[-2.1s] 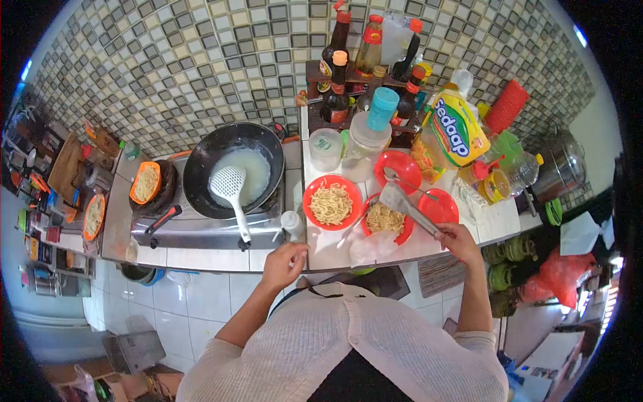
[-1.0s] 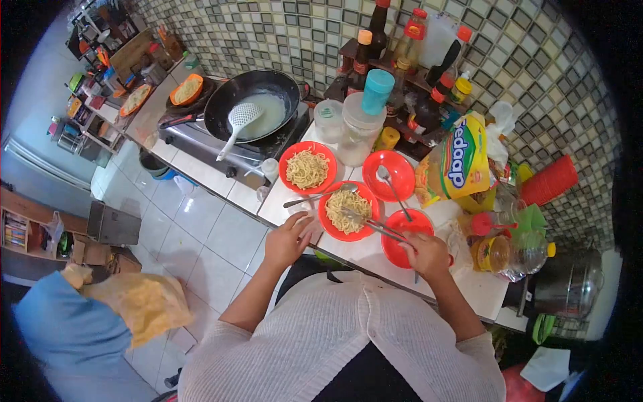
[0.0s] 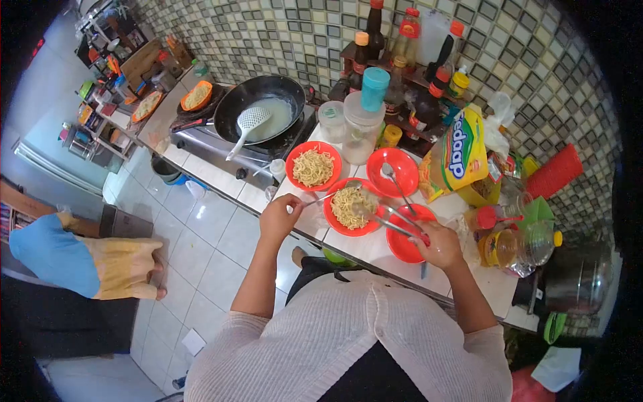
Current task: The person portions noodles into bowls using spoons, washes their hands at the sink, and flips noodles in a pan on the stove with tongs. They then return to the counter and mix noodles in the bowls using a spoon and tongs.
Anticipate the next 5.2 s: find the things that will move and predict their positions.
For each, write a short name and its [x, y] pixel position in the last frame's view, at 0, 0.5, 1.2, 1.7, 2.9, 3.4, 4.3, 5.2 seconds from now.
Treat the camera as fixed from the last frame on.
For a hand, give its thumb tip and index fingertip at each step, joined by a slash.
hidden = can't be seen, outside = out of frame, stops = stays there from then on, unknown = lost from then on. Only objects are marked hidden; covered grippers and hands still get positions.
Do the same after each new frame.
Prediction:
metal tongs with red handle: [394, 222] [400, 217] [424, 216] [417, 222] [377, 236] [359, 240] [377, 238] [361, 241]
metal spoon: [325, 196] [323, 193] [327, 187] [326, 184] [334, 187] [345, 184] [341, 168] [352, 173]
left hand: [304, 205]/[297, 204] [303, 204]/[296, 202] [308, 191]/[303, 192] [312, 180]/[309, 179] [332, 171]/[337, 170] [339, 167]/[345, 166] [329, 148]/[338, 141] [341, 158]/[349, 157]
right hand: [413, 239]/[419, 220] [419, 240]/[424, 225] [443, 221]/[429, 231] [426, 239]/[421, 243] [376, 250]/[379, 252] [358, 266]/[366, 263] [373, 268]/[391, 260] [358, 251]/[354, 259]

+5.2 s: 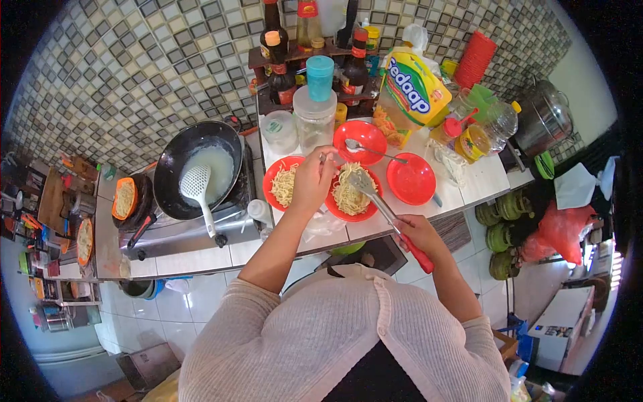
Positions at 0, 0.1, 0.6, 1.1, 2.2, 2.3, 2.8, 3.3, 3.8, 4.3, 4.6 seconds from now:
metal tongs with red handle: [389, 214] [391, 211] [376, 216] [383, 209] [384, 204] [382, 202] [387, 192] [382, 211] [395, 194] [385, 194] [395, 193]
metal spoon: [335, 166] [333, 164] [320, 172] [314, 167] [335, 180] [337, 179] [335, 169] [317, 171] [328, 163] [316, 169] [318, 172]
left hand: [330, 157]/[334, 152] [327, 154]/[331, 150] [311, 161]/[316, 156] [302, 155]/[308, 151] [337, 164]/[340, 162] [339, 165]/[341, 164] [332, 160]/[338, 159] [305, 156]/[314, 156] [318, 140]/[327, 145] [309, 147]/[316, 151] [309, 148]/[317, 152]
right hand: [394, 223]/[393, 231] [398, 222]/[396, 229] [391, 240]/[400, 220] [401, 228]/[404, 215] [398, 220]/[409, 218] [394, 217]/[403, 217] [406, 213]/[413, 210] [401, 227]/[410, 218] [416, 211]/[427, 200] [407, 202]/[413, 197] [418, 197]/[421, 192]

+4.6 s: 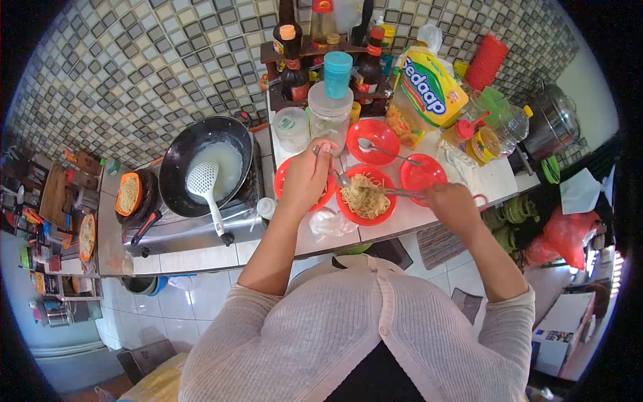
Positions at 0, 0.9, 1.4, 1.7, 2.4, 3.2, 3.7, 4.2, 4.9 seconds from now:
metal tongs with red handle: [410, 194] [423, 192] [427, 190] [417, 194] [412, 206] [420, 197] [411, 201] [419, 198] [410, 200]
metal spoon: [335, 171] [344, 166] [337, 167] [334, 163] [370, 179] [345, 180] [355, 176] [354, 179] [356, 173]
left hand: [327, 146]/[333, 151] [344, 143]/[345, 144] [322, 144]/[333, 148] [306, 140]/[322, 142] [360, 163]/[366, 161] [332, 163]/[337, 163] [335, 157]/[345, 158] [336, 153]/[345, 153] [333, 160]/[340, 159]
right hand: [433, 199]/[436, 194] [441, 195]/[433, 189] [443, 201]/[441, 183] [433, 215]/[438, 193] [422, 223]/[431, 201] [439, 214]/[442, 203] [428, 216]/[431, 207] [436, 214]/[436, 208] [428, 202]/[426, 219]

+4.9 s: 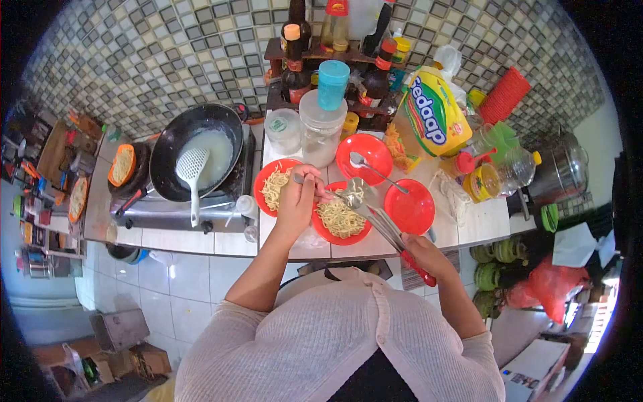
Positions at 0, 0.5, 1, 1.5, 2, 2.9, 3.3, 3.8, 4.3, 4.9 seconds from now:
metal tongs with red handle: [388, 228] [402, 214] [395, 226] [389, 242] [394, 239] [405, 224] [387, 235] [384, 253] [389, 248] [397, 246]
metal spoon: [332, 193] [333, 198] [333, 209] [331, 213] [330, 210] [320, 205] [322, 208] [325, 215] [315, 209] [326, 211]
left hand: [310, 176]/[318, 175] [311, 187]/[317, 185] [312, 206]/[319, 203] [319, 210]/[324, 206] [312, 204]/[316, 200] [296, 201]/[300, 196] [309, 201]/[311, 199] [312, 201]/[316, 198] [303, 202]/[305, 198] [315, 203]/[316, 199]
right hand: [405, 235]/[400, 250] [422, 218]/[423, 237] [414, 229]/[409, 244] [410, 247]/[403, 258] [412, 244]/[405, 252] [428, 226]/[426, 241] [406, 242]/[401, 256] [399, 261]/[392, 265] [408, 255]/[400, 265] [415, 255]/[407, 264]

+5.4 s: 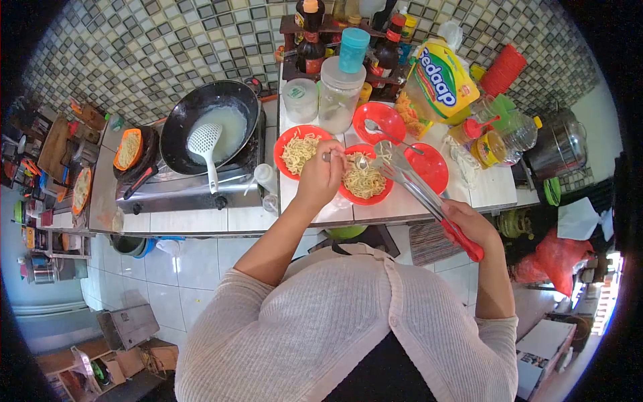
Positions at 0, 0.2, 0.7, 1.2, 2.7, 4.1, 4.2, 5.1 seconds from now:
metal tongs with red handle: [424, 196] [421, 198] [420, 195] [405, 205] [414, 206] [408, 208] stops
left hand: [337, 152]/[339, 148] [334, 150]/[337, 146] [329, 149]/[333, 146] [331, 152]/[335, 149] [334, 173]/[338, 169] [318, 157]/[323, 155] [318, 157]/[323, 155] [315, 154]/[319, 151]
right hand: [443, 205]/[435, 215] [441, 204]/[433, 216] [436, 207]/[425, 201] [419, 220]/[412, 202] [426, 213]/[419, 205] [426, 212]/[415, 228] [427, 214]/[416, 224] [428, 216]/[419, 230]

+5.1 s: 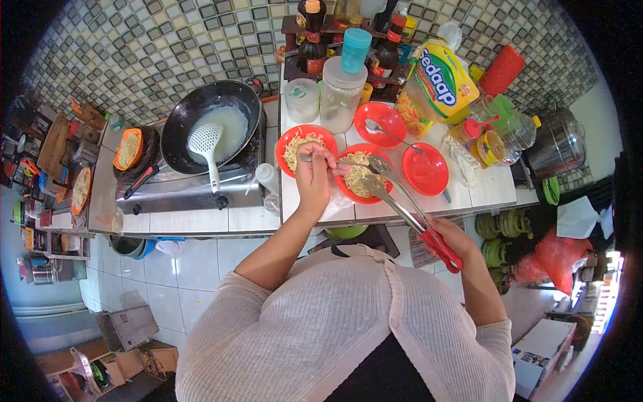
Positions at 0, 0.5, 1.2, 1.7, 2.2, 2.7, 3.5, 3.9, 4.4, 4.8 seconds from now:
metal tongs with red handle: [411, 208] [410, 207] [411, 209] [406, 207] [411, 210] [411, 206] [415, 205] [418, 207] [416, 209] [424, 202]
left hand: [318, 152]/[322, 149] [316, 153]/[318, 151] [310, 149]/[313, 147] [315, 152]/[316, 150] [309, 151]/[312, 149] [311, 153]/[314, 151] [308, 153]/[310, 150] [307, 153]/[311, 150] [331, 161]/[332, 158] [327, 160]/[330, 157]
right hand: [429, 214]/[421, 228] [430, 210]/[421, 227] [431, 212]/[423, 231] [423, 211]/[414, 228] [430, 216]/[421, 234] [422, 221]/[416, 207] [432, 213]/[420, 214] [439, 216]/[425, 218] [436, 218]/[425, 221] [445, 212]/[431, 213]

